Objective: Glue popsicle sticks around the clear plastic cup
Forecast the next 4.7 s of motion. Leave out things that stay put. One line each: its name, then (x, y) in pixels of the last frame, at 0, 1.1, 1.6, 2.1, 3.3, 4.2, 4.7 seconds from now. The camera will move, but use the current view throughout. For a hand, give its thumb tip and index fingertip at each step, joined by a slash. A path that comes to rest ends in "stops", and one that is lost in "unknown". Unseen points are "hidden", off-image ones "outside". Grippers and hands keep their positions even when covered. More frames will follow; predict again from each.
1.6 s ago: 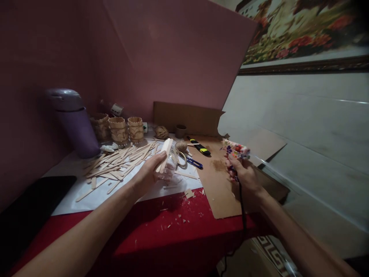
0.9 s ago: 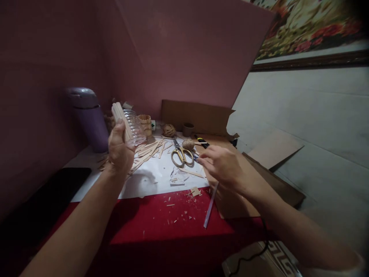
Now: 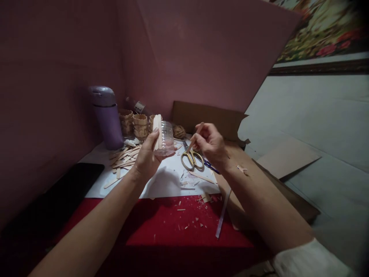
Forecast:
clear plastic cup with popsicle sticks: (164, 137) (190, 162) (191, 164) (192, 164) (180, 152) (181, 153) (178, 152)
wooden popsicle stick: (192, 144) (196, 165) (196, 165) (196, 166) (183, 150) (184, 151) (181, 149)
left hand: (159, 129)/(167, 132) (195, 155)/(197, 159) (195, 156)/(197, 161) (198, 159)/(196, 160) (186, 150)/(182, 149) (187, 150)/(183, 151) (186, 148)/(180, 149)
right hand: (194, 134)/(193, 129) (201, 145)/(202, 147) (202, 145)/(203, 147) (201, 145)/(201, 148) (192, 159)/(186, 155) (192, 161)/(185, 154) (189, 166)/(182, 159)

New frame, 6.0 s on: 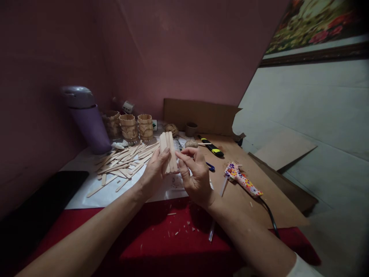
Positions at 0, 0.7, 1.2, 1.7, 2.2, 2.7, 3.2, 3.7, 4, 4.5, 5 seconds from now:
clear plastic cup with popsicle sticks: (170, 154) (158, 147) (163, 156) (162, 156) (163, 156) (165, 158) stops
wooden popsicle stick: (174, 152) (165, 145) (169, 155) (169, 156) (170, 156) (172, 159) stops
left hand: (174, 146)/(173, 146) (170, 150)/(159, 139) (172, 162)/(155, 136) (170, 153)/(155, 135) (176, 161)/(157, 136) (175, 165)/(164, 144) (174, 164)/(162, 140) (174, 164)/(163, 144) stops
right hand: (181, 161)/(173, 152) (190, 158)/(181, 152) (194, 151)/(186, 152) (194, 151)/(186, 152) (183, 151)/(176, 144) (176, 154)/(171, 143) (175, 156)/(170, 144) (174, 156)/(168, 145) (175, 156)/(168, 145) stops

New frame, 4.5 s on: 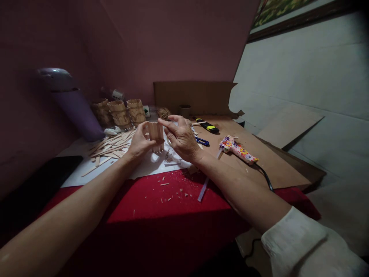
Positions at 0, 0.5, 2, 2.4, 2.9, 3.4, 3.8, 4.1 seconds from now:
clear plastic cup with popsicle sticks: (155, 137) (155, 137) (155, 137) (147, 126) (149, 128) (150, 128) (150, 128) (148, 126)
wooden popsicle stick: (161, 137) (161, 137) (161, 136) (149, 122) (152, 123) (152, 125) (153, 125) (149, 122)
left hand: (165, 141)/(151, 126) (165, 141)/(152, 126) (165, 141)/(153, 127) (152, 122)/(152, 124) (155, 123)/(156, 128) (157, 125)/(158, 128) (158, 125)/(159, 129) (155, 124)/(154, 126)
right hand: (163, 128)/(157, 120) (162, 129)/(156, 120) (167, 125)/(162, 115) (161, 132)/(159, 121) (157, 138)/(156, 125) (158, 140)/(156, 128) (158, 140)/(157, 129) (159, 138)/(156, 124)

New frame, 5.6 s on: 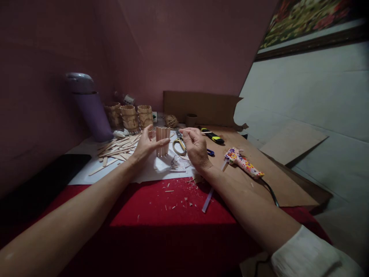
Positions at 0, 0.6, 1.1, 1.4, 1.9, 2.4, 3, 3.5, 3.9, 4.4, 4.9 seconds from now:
clear plastic cup with popsicle sticks: (161, 142) (162, 139) (177, 146) (177, 146) (177, 146) (176, 146) (171, 145) stops
wooden popsicle stick: (168, 141) (168, 138) (181, 146) (181, 145) (182, 146) (180, 145) (171, 138) stops
left hand: (170, 138)/(155, 124) (173, 143)/(165, 134) (185, 144)/(182, 149) (185, 143)/(183, 146) (187, 143)/(184, 146) (184, 143)/(183, 143) (173, 135)/(179, 139) (169, 133)/(179, 137) (171, 136)/(182, 141) (172, 134)/(180, 141) (172, 134)/(178, 137)
right hand: (182, 131)/(177, 133) (179, 131)/(174, 132) (184, 123)/(180, 125) (182, 124)/(181, 126) (183, 124)/(181, 125) (181, 123)/(180, 125) (171, 134)/(169, 122) (165, 148)/(165, 125) (165, 150)/(165, 128) (165, 151)/(165, 127) (165, 152)/(166, 123)

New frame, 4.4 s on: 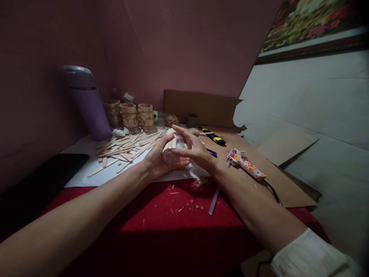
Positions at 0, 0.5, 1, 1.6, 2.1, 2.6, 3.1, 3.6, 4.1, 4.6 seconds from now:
clear plastic cup with popsicle sticks: (175, 146) (174, 146) (178, 143) (174, 146) (168, 146) (168, 147) (167, 148) (167, 148) (167, 148) (165, 142)
wooden popsicle stick: (174, 140) (174, 140) (183, 143) (180, 146) (173, 145) (173, 146) (172, 147) (172, 147) (172, 147) (171, 141)
left hand: (176, 134)/(184, 141) (176, 134)/(182, 137) (187, 139)/(183, 141) (186, 151)/(173, 136) (178, 149)/(163, 128) (180, 148)/(167, 131) (181, 150)/(168, 131) (181, 149)/(168, 131) (180, 149)/(167, 131) (177, 142)/(163, 129)
right hand: (171, 151)/(169, 126) (170, 153)/(170, 122) (187, 124)/(178, 124) (182, 126)/(177, 132) (174, 134)/(170, 130) (176, 134)/(171, 133) (174, 134)/(172, 134) (174, 134)/(172, 134) (173, 134)/(171, 134) (178, 133)/(172, 125)

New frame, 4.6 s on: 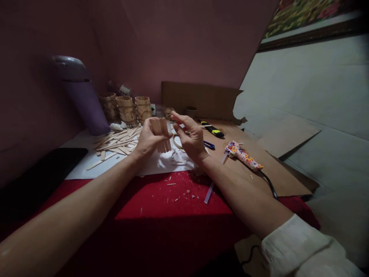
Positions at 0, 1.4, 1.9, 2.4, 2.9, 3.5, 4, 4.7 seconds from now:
clear plastic cup with popsicle sticks: (161, 135) (150, 130) (151, 128) (160, 127) (161, 126) (161, 124) stops
wooden popsicle stick: (167, 135) (152, 127) (149, 125) (158, 123) (161, 119) (162, 117) stops
left hand: (174, 135)/(159, 122) (159, 121)/(153, 124) (156, 117)/(154, 119) (165, 120)/(166, 121) (171, 129)/(167, 124) (170, 127)/(164, 125) (161, 119)/(160, 119) (154, 112)/(147, 117)
right hand: (174, 126)/(168, 118) (163, 139)/(163, 137) (164, 136)/(167, 122) (160, 137)/(171, 118) (162, 135)/(173, 119) (162, 134)/(173, 119) (163, 135)/(174, 120) (167, 133)/(171, 123)

